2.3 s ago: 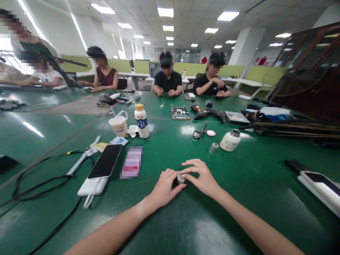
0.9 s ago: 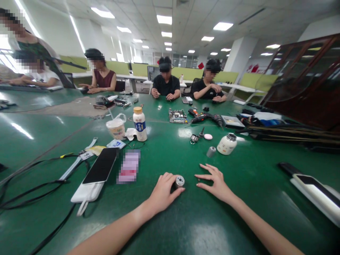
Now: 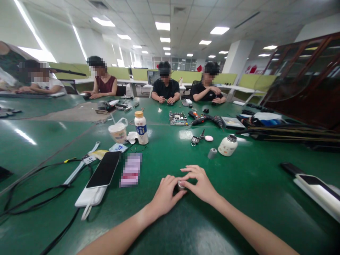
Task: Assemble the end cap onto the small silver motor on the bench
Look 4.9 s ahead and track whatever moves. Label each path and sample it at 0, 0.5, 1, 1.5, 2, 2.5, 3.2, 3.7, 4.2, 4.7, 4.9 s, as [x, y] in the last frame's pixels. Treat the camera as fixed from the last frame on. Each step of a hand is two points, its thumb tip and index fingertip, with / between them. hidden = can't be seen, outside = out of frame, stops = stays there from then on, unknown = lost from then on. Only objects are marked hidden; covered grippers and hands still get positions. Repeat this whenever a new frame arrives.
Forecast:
tiny dark motor part: hidden hidden hidden [199, 186] [182, 181] hidden hidden [203, 186] [183, 181] hidden hidden
right hand: [182, 179]/[184, 183] [194, 175]/[194, 187] [186, 177]/[183, 177] [198, 188]/[196, 180] [185, 181]/[182, 180] [194, 171]/[194, 178] [194, 177]/[192, 178] [203, 190]/[201, 182] [186, 183]/[183, 181] [183, 181]/[180, 178] [182, 182]/[179, 180]

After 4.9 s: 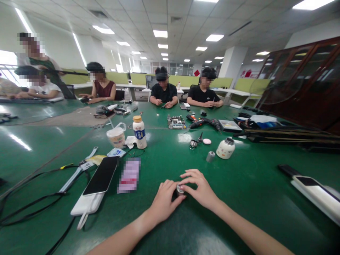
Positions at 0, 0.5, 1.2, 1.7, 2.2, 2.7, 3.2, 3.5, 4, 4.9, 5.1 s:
tiny dark motor part: hidden hidden [203, 188] [196, 187] [189, 186] [181, 185] hidden hidden hidden hidden hidden
right hand: [180, 186]/[178, 184] [182, 187]/[180, 184] [203, 192]/[201, 187] [185, 185]/[183, 183] [186, 179]/[187, 184] [184, 183]/[182, 183] [207, 198]/[204, 193] [204, 193]/[202, 191] [181, 186]/[179, 184] [187, 183]/[185, 182] [207, 190]/[205, 188]

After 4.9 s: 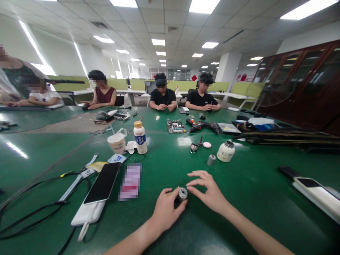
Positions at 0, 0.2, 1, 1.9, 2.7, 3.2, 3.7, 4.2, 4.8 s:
left hand: [185, 201]/[186, 196] [185, 201]/[185, 194] [184, 202]/[186, 191] [184, 203]/[185, 187] [176, 184]/[178, 181] [174, 185]/[177, 183] [184, 194]/[186, 193] [183, 195]/[186, 191] [185, 195]/[180, 192]
right hand: [190, 188]/[188, 187] [210, 195]/[207, 193] [185, 191]/[182, 188] [187, 191]/[187, 190] [181, 206]/[179, 193] [181, 206]/[179, 193] [182, 205]/[180, 194] [183, 205]/[180, 195] [180, 209]/[180, 198]

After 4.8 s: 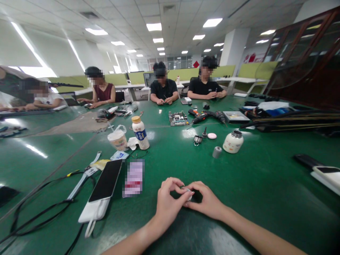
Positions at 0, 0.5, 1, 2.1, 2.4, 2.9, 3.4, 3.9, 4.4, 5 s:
left hand: [189, 191]/[183, 188] [173, 181]/[175, 176] [185, 191]/[184, 186] [180, 184]/[176, 188] [177, 184]/[176, 183] [183, 194]/[185, 193] [186, 197]/[184, 187] [186, 192]/[183, 190] [198, 209]/[184, 182] [194, 210]/[188, 200]
right hand: [184, 205]/[183, 193] [184, 206]/[184, 192] [184, 205]/[184, 192] [184, 205]/[185, 193] [184, 206]/[185, 193] [184, 204]/[184, 193] [186, 202]/[186, 194] [185, 205]/[187, 196] [192, 207]/[188, 193] [187, 197]/[186, 199]

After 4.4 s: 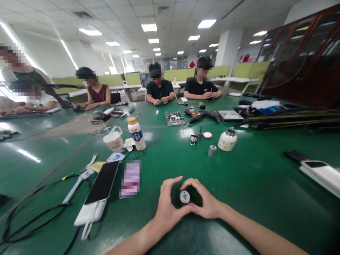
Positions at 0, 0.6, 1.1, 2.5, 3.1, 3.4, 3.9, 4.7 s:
tiny dark motor part: hidden hidden [204, 192] hidden hidden hidden [185, 192] hidden
left hand: [193, 206]/[180, 181] [190, 208]/[184, 198] [191, 208]/[185, 197] [191, 208]/[185, 196] [191, 208]/[184, 197] [191, 207]/[186, 195] stops
right hand: [188, 205]/[184, 191] [183, 195]/[182, 197] [207, 192]/[205, 191] [189, 190]/[188, 187] [206, 191]/[205, 189] [207, 195]/[205, 192] [185, 195]/[182, 194] [192, 186]/[189, 186]

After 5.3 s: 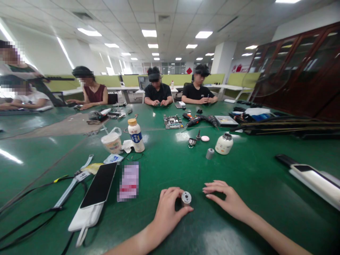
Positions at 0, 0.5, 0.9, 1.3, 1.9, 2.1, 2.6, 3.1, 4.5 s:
tiny dark motor part: hidden hidden hidden hidden [194, 194] [187, 195] [187, 193] hidden [191, 193]
right hand: [206, 196]/[202, 191] [185, 196]/[183, 193] [186, 196]/[185, 189] [204, 189]/[204, 185] [197, 196]/[195, 192] [187, 196]/[185, 194] [188, 194]/[187, 183] [198, 189]/[197, 185] [193, 195]/[190, 191]

